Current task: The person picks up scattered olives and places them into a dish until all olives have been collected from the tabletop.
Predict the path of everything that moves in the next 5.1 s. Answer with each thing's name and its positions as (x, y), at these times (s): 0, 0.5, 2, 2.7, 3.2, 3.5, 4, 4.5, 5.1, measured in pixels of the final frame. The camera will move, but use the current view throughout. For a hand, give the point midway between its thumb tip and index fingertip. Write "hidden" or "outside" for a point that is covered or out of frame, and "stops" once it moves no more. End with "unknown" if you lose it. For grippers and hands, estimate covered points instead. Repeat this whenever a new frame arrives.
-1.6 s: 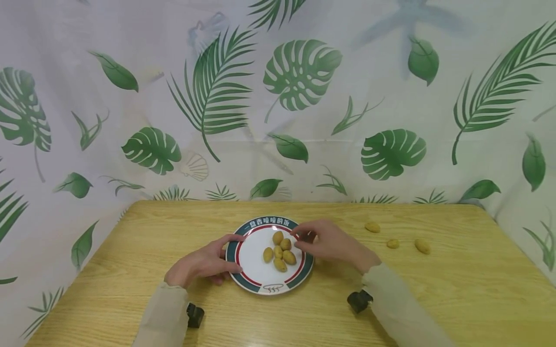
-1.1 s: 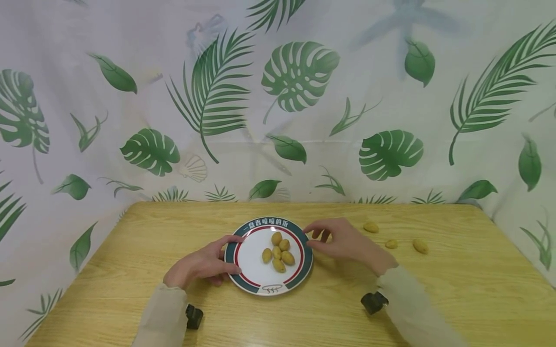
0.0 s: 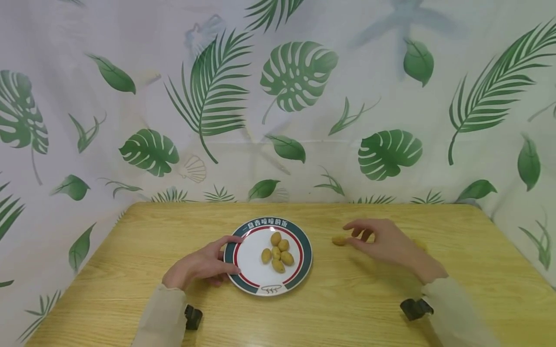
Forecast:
yellow-green olive: (420, 244) (420, 244) (420, 244) (420, 244) (415, 245) (415, 246) (412, 246) (403, 243) (388, 241)
right hand: (350, 231) (366, 229) (413, 229) (414, 237) (411, 241) (410, 241) (407, 241) (399, 238) (386, 235)

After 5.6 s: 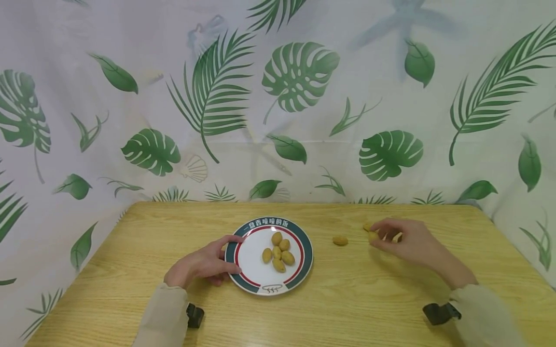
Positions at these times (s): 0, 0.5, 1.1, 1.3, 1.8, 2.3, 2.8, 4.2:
yellow-green olive: (373, 236) (357, 236) (336, 237) (330, 237) (315, 240) (302, 243) (294, 245) (295, 250)
right hand: (372, 232) (358, 232) (338, 235) (332, 235) (319, 237) (307, 239) (299, 242) (308, 240)

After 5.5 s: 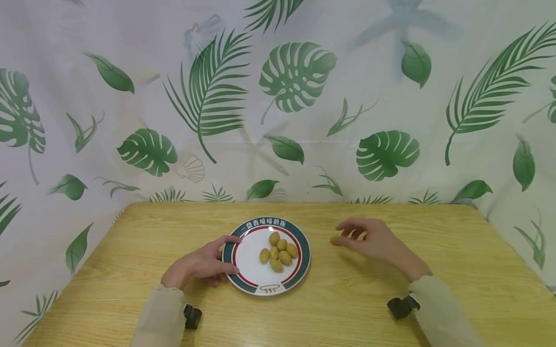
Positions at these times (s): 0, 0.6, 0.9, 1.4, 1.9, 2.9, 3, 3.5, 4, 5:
yellow-green olive: (336, 240) (336, 240) (336, 237) (334, 237) (335, 239) (330, 238) (328, 239) (317, 242) (304, 245) (277, 259)
right hand: (341, 231) (341, 234) (338, 233) (337, 232) (337, 236) (332, 235) (331, 236) (321, 237) (308, 241) (284, 256)

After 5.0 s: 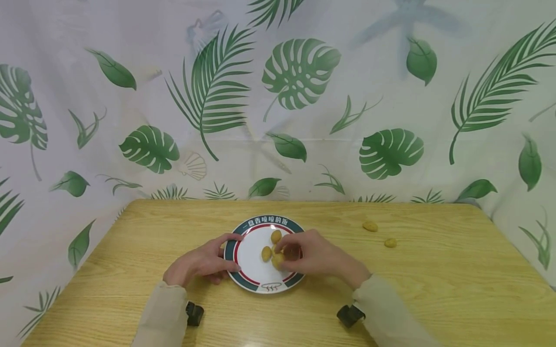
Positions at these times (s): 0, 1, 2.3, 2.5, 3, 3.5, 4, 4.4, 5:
yellow-green olive: (279, 257) (271, 263) (267, 265) stops
right hand: (286, 254) (279, 260) (293, 250) (298, 247) (313, 243) (330, 241) (348, 242) (364, 240) (380, 238)

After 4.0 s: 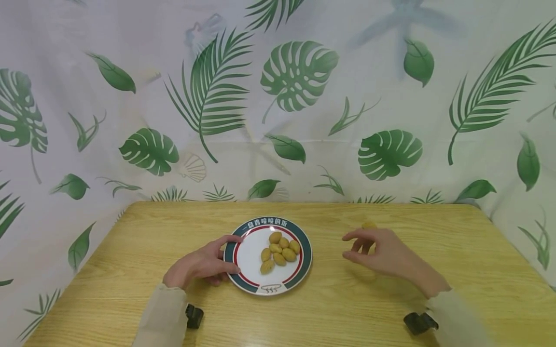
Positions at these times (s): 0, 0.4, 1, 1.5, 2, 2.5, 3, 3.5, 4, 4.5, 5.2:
small yellow-green olive: (390, 243) (390, 243) (390, 243) (390, 243) (390, 243) (382, 241) (383, 243) (380, 243) (363, 242) (346, 243) (321, 246)
right hand: (347, 243) (363, 241) (379, 239) (388, 238) (387, 235) (379, 235) (380, 239) (377, 238) (363, 237) (348, 238) (326, 241)

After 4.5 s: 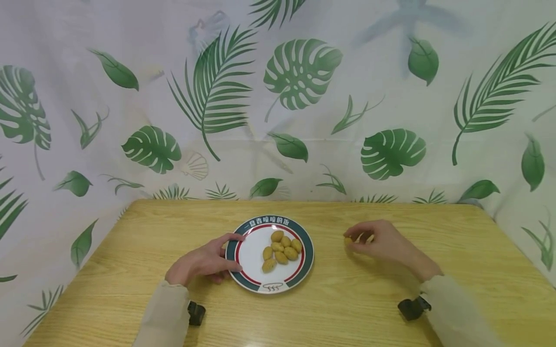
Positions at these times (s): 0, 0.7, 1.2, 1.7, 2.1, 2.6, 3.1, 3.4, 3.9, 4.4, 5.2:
small yellow-green olive: (348, 242) (323, 245) (310, 250) (296, 255) (289, 261) (284, 271) stops
right hand: (350, 237) (327, 240) (314, 244) (302, 249) (295, 256) (296, 258) (303, 252) (307, 249) (323, 243) (344, 240) (366, 232)

